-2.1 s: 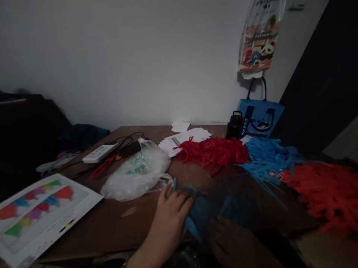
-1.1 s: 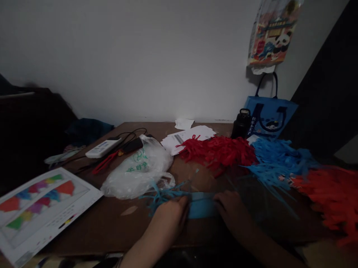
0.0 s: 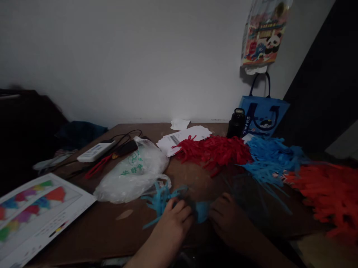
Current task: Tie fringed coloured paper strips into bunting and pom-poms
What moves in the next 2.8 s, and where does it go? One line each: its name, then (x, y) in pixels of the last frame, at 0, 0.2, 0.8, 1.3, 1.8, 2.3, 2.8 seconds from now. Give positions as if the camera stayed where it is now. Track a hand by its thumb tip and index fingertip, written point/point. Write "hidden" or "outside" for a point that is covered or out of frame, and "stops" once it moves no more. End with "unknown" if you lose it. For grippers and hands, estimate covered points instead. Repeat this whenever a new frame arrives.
left hand: (193, 220)/(194, 224) (184, 213)/(186, 221) (178, 207)/(185, 205) (187, 216)/(187, 224) (181, 209)/(184, 208) (187, 214)/(190, 217) (184, 208)/(185, 211)
right hand: (213, 218)/(210, 222) (215, 208)/(214, 212) (207, 207)/(206, 210) (206, 214)/(206, 219) (219, 200)/(217, 201) (199, 210)/(202, 214) (211, 202)/(211, 205)

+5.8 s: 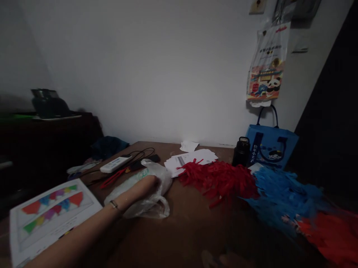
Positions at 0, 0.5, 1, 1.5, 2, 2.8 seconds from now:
left hand: (155, 184)/(155, 191) (160, 188)/(156, 188) (159, 185)/(162, 186) (206, 243)/(205, 243) (211, 254)/(207, 258) (203, 248)/(200, 265)

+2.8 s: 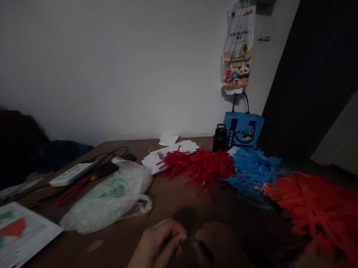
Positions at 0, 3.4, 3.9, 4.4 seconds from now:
blue fringed paper tassel: (193, 240) (183, 151) stops
stack of orange fringed paper: (315, 211) (340, 205) outside (189, 237)
left hand: (187, 235)/(185, 251) outside (286, 143)/(279, 140) (188, 202)/(190, 185)

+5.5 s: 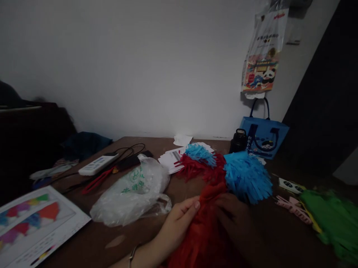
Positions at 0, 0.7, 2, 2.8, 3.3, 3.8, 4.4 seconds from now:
left hand: (202, 203)/(211, 198) (202, 204)/(210, 200) (204, 205)/(210, 202) (204, 206)/(210, 204) stops
right hand: (214, 207)/(210, 211) (218, 204)/(215, 206) (218, 207)/(216, 205) (220, 205)/(220, 213) (227, 211)/(222, 215) (222, 213)/(223, 218) (222, 209)/(223, 217)

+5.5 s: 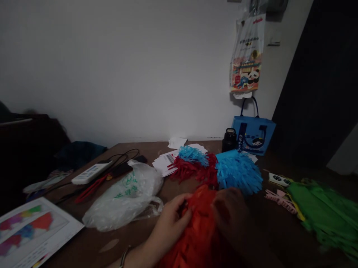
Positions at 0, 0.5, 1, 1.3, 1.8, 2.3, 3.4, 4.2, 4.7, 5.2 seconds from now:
stack of orange fringed paper: (198, 229) (204, 231) (213, 230) (212, 230) (212, 225) (241, 201) (303, 201) stops
orange fringed paper sheet: hidden hidden hidden hidden hidden hidden (249, 223) (203, 221) (193, 228) (197, 229)
left hand: (191, 208)/(197, 198) (196, 212)/(203, 200) (195, 211)/(201, 207) (196, 207)/(203, 205) (193, 203)/(195, 204) unknown
right hand: (215, 204)/(215, 207) (221, 199)/(213, 194) (233, 195)/(226, 194) (233, 195)/(225, 196) (243, 186)/(238, 188) (281, 203)/(270, 196) (262, 229)/(251, 218) (227, 207)/(219, 208) (216, 242)/(205, 237) (217, 248)/(210, 241)

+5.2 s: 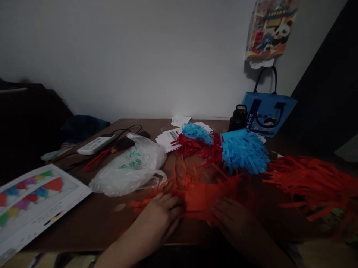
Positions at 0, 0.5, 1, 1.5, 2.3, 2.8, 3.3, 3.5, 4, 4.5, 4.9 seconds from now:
orange fringed paper sheet: (199, 200) (203, 205) (200, 205) (202, 205) (202, 202) (201, 205) (197, 205) (197, 204) (194, 203) (197, 207) (196, 208)
left hand: (181, 214)/(187, 217) (193, 225)/(202, 229) (187, 224)/(194, 231) (186, 205)/(187, 213) (188, 206)/(193, 182) (184, 204)/(191, 197) (182, 191)/(182, 194) (183, 190)/(182, 195) (182, 190)/(182, 190) (189, 209)/(190, 211) (179, 201)/(184, 204)
right hand: (218, 219)/(211, 211) (219, 224)/(210, 217) (216, 222)/(210, 216) (219, 201)/(215, 205) (220, 198)/(215, 203) (219, 203)/(215, 209) (213, 186)/(213, 191) (211, 186)/(212, 188) (207, 199)/(205, 205) (209, 204)/(207, 210) (213, 196)/(212, 200)

